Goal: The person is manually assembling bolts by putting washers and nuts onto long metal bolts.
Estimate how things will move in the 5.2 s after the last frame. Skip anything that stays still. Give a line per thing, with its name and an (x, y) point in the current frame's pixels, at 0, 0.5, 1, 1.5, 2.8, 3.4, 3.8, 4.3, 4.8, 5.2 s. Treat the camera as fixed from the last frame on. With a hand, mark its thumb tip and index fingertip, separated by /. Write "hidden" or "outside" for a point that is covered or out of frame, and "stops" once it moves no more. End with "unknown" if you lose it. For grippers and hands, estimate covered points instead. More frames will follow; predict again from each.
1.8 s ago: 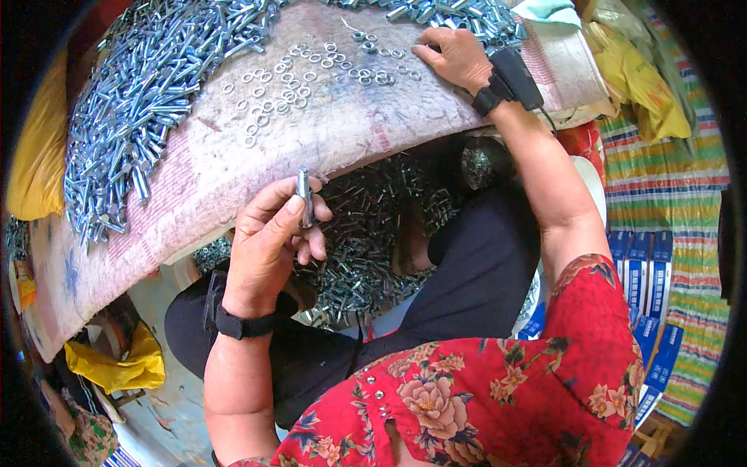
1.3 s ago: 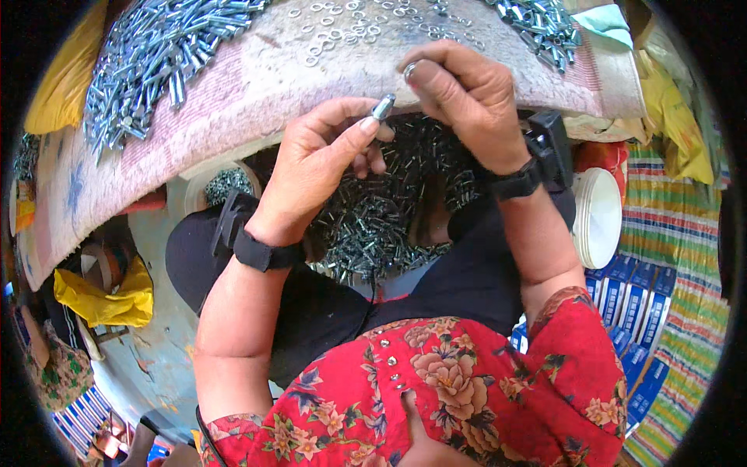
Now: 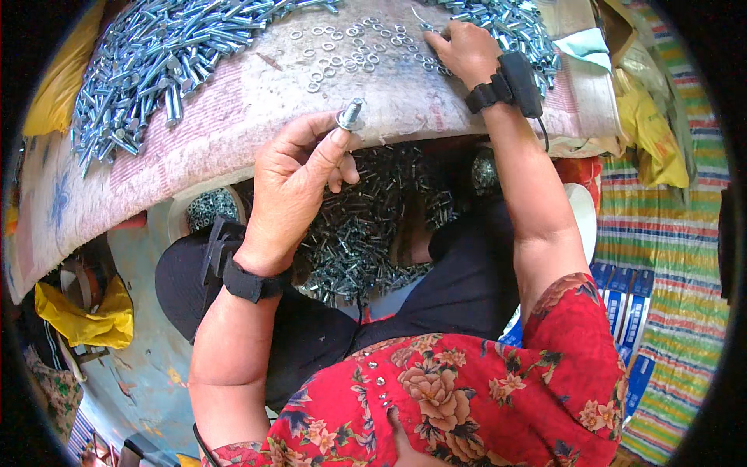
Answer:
long metal bolt with sleeve: (350, 117) (361, 118) (353, 125) (318, 94) (417, 218) hidden hidden hidden hidden hidden
flat metal washer: (349, 120) (359, 123) (353, 126) (317, 94) hidden hidden hidden hidden hidden hidden
small hex nut: hidden (388, 89) (363, 114) (323, 82) hidden hidden hidden hidden hidden hidden
handful of metal nuts: hidden hidden hidden hidden hidden hidden hidden hidden (187, 251) (133, 250)
left hand: (339, 136)/(350, 126) (353, 138)/(360, 130) (351, 141)/(354, 130) (324, 128)/(334, 117) (186, 284)/(185, 276) (239, 225)/(208, 215) (236, 235)/(212, 222) (230, 226)/(209, 216) (178, 244)/(180, 228) (116, 236)/(129, 224)
right hand: (425, 34)/(446, 37) (399, 99)/(390, 77) (371, 121)/(371, 103) (264, 261)/(252, 212) (419, 195)/(411, 202) (511, 211)/(508, 195) (503, 216)/(501, 209) stops

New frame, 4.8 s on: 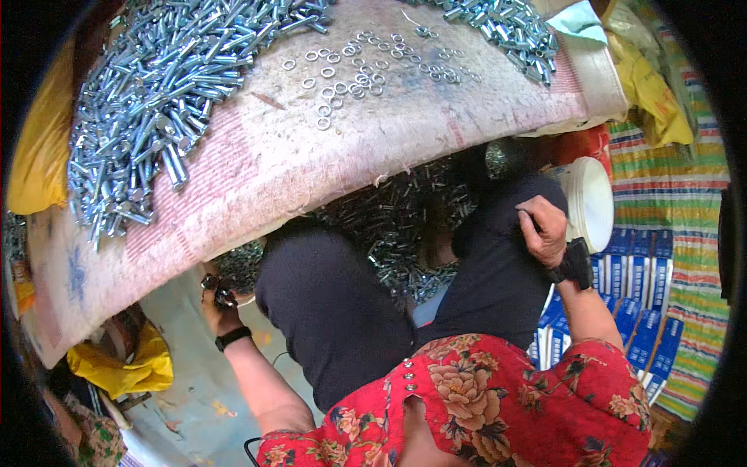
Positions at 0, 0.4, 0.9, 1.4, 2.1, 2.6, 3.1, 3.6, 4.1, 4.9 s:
handful of metal nuts: (218, 292) (169, 313) (358, 22) (390, 31) hidden hidden hidden hidden hidden hidden
handful of metal nuts: hidden hidden hidden hidden hidden hidden hidden hidden (224, 288) (222, 29)
left hand: (208, 287)/(207, 270) (148, 302)/(157, 286) (351, 2)/outside outside (227, 293)/(214, 288) (285, 241)/(260, 221) (295, 264)/(279, 250) (259, 255)/(256, 250) (206, 281)/(205, 272) outside/(210, 4)
right hand: (524, 213)/(523, 210) (523, 216)/(525, 213) (519, 225)/(524, 220) (518, 220)/(521, 217) (544, 180)/(539, 166) (574, 189)/(570, 178) (573, 189)/(570, 179) (569, 189)/(565, 178) (552, 182)/(548, 172) (531, 196)/(534, 188)

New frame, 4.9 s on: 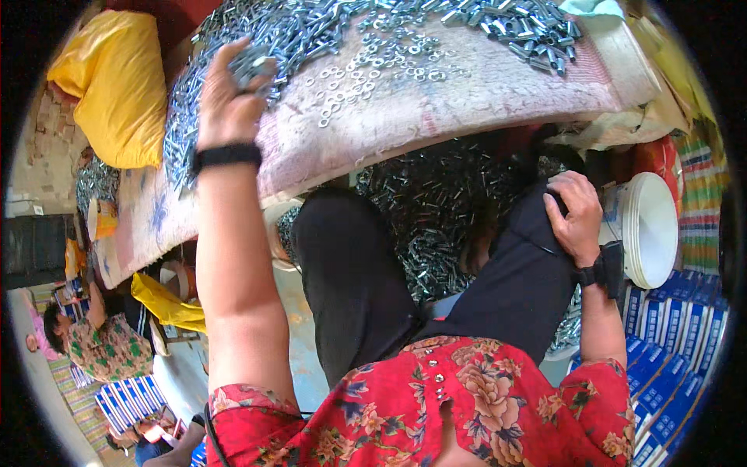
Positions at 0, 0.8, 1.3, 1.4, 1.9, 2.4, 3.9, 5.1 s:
left hand: (237, 48)/(241, 51) (268, 230)/(274, 229) (315, 237)/(303, 230) (315, 237)/(303, 230) (321, 244)/(310, 239) (323, 252)/(315, 250) (217, 246)/(223, 240) (293, 138)/(311, 132)
right hand: (551, 197)/(554, 187) (562, 186)/(557, 176) (587, 190)/(582, 180) (590, 190)/(584, 181) (593, 193)/(587, 183) (588, 189)/(584, 179) (551, 182)/(551, 171) (586, 170)/(587, 161)

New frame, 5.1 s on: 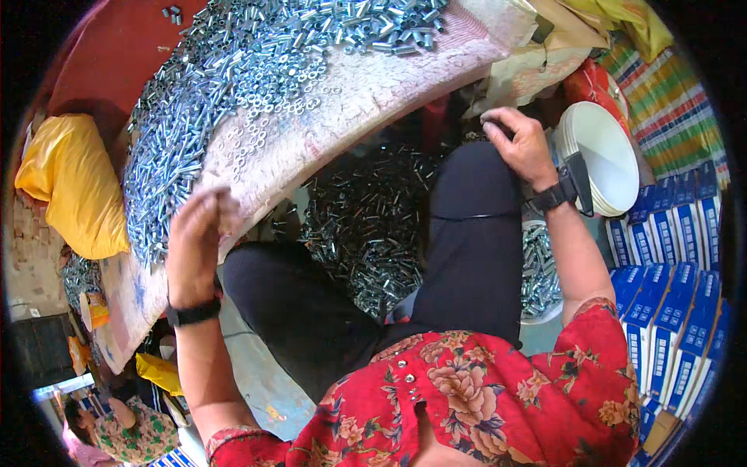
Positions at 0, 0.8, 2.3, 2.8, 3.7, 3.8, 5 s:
long metal bolt: hidden hidden hidden hidden (194, 222) (195, 216) (210, 213)
pile of long metal bolts: (175, 146) (175, 146) (175, 146) (195, 192) (178, 165) stops
left hand: (209, 200)/(224, 190) (223, 301)/(227, 290) (137, 229)/(140, 231) (168, 204)/(149, 201) (169, 281)/(170, 273) (177, 297)/(178, 289) unknown
right hand: (488, 128)/(487, 119) (515, 36)/(516, 34) (182, 169)/(172, 149) (166, 186)/(166, 175) (207, 214)/(201, 205) (209, 212)/(208, 202) (220, 209)/(221, 199)

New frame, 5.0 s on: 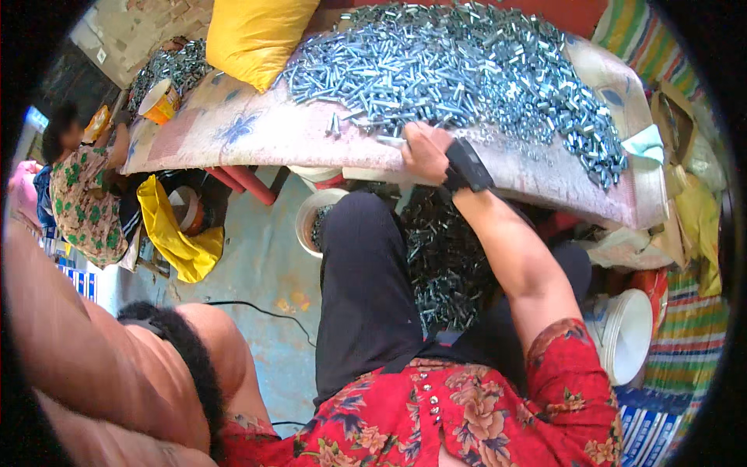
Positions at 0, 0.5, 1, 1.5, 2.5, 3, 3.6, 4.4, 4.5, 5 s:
long metal bolt: (391, 141) (439, 211) (475, 218) (489, 225) (504, 213) (485, 197) (473, 191) (494, 208) (495, 209) (465, 187)
short metal sleeve: hidden hidden hidden hidden hidden hidden hidden (495, 209) (490, 212) (463, 191)
right hand: (403, 148)/(408, 142) (462, 199)/(456, 201) (500, 223)/(494, 219) (479, 255)/(495, 252) (550, 216)/(547, 210) (541, 126)/(542, 117) (549, 130)/(556, 123) (502, 211)/(501, 204) (498, 214)/(499, 210) (502, 146)/(501, 148)

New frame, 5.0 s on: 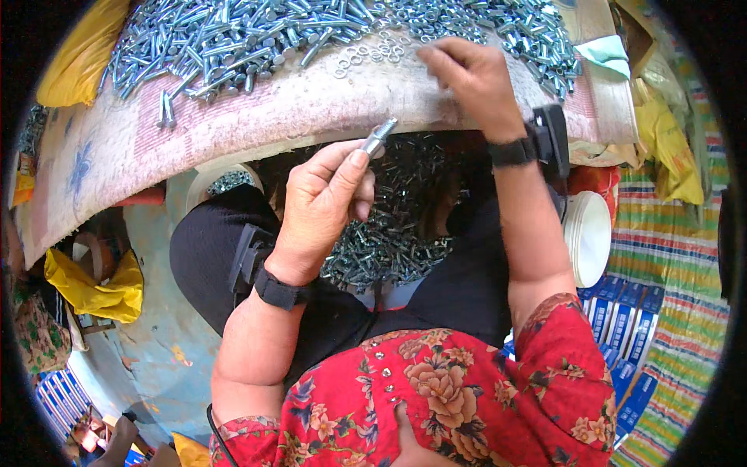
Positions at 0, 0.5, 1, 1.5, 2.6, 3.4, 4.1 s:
long metal bolt: (378, 137) (372, 137) (386, 143) (390, 146) (390, 147) (425, 182) (291, 75)
short metal sleeve: (375, 141) (367, 144) (381, 150) (386, 151) (386, 153) (416, 187) hidden
left hand: (364, 156)/(381, 155) (359, 153)/(374, 151) (372, 158)/(385, 158) (377, 158)/(391, 160) (376, 159)/(390, 162) (402, 190)/(415, 190) (309, 96)/(305, 94)
right hand: (424, 57)/(422, 59) (436, 80)/(436, 76) (478, 54)/(472, 44) (520, 64)/(507, 55) (492, 39)/(489, 33) (442, 183)/(433, 170) (520, 221)/(525, 218)

